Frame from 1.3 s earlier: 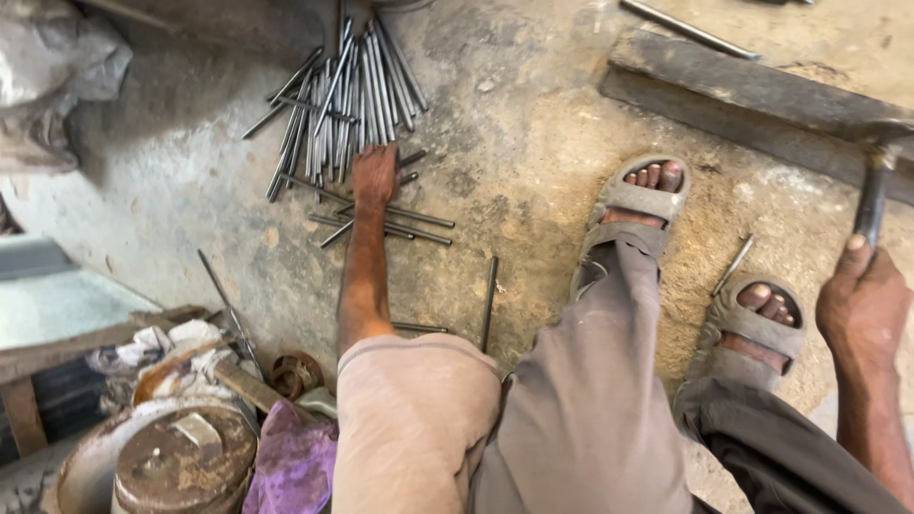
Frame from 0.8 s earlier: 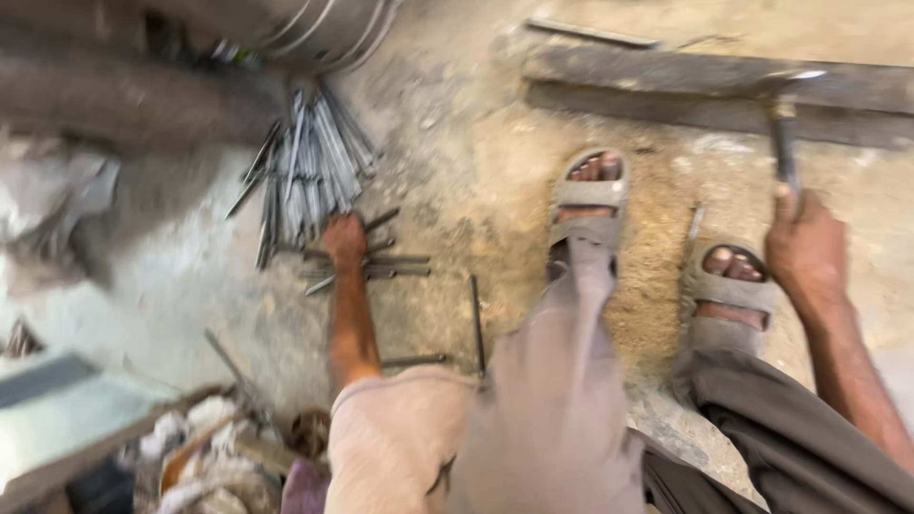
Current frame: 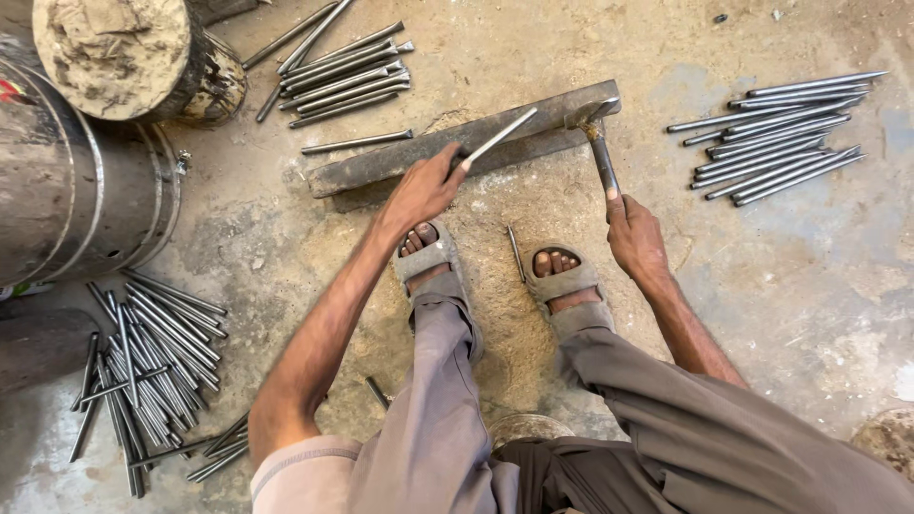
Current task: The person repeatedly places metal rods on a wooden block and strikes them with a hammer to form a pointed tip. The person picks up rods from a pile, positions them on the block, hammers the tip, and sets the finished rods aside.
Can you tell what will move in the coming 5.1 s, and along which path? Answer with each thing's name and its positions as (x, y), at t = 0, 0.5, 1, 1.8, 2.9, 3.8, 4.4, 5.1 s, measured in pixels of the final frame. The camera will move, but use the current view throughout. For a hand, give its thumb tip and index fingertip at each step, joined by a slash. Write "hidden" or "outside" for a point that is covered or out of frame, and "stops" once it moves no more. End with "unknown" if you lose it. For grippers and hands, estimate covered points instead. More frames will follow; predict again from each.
metal hammer: (601, 154) (559, 153) (583, 148) (579, 147) (562, 149) (688, 85) (564, 137) (578, 117)
left hand: (459, 172)/(459, 170) (453, 157)/(438, 166) (455, 159)/(439, 170) (467, 166)/(455, 156) (459, 156)/(447, 159) (456, 158)/(443, 162) (462, 148)/(448, 148) (467, 160)/(453, 163)
right hand: (611, 192)/(611, 223) (575, 181)/(581, 209) (606, 161)/(616, 155) (593, 186)/(596, 206) (577, 181)/(581, 207) (651, 145)/(642, 149) (587, 159)/(593, 168) (593, 168)/(595, 188)

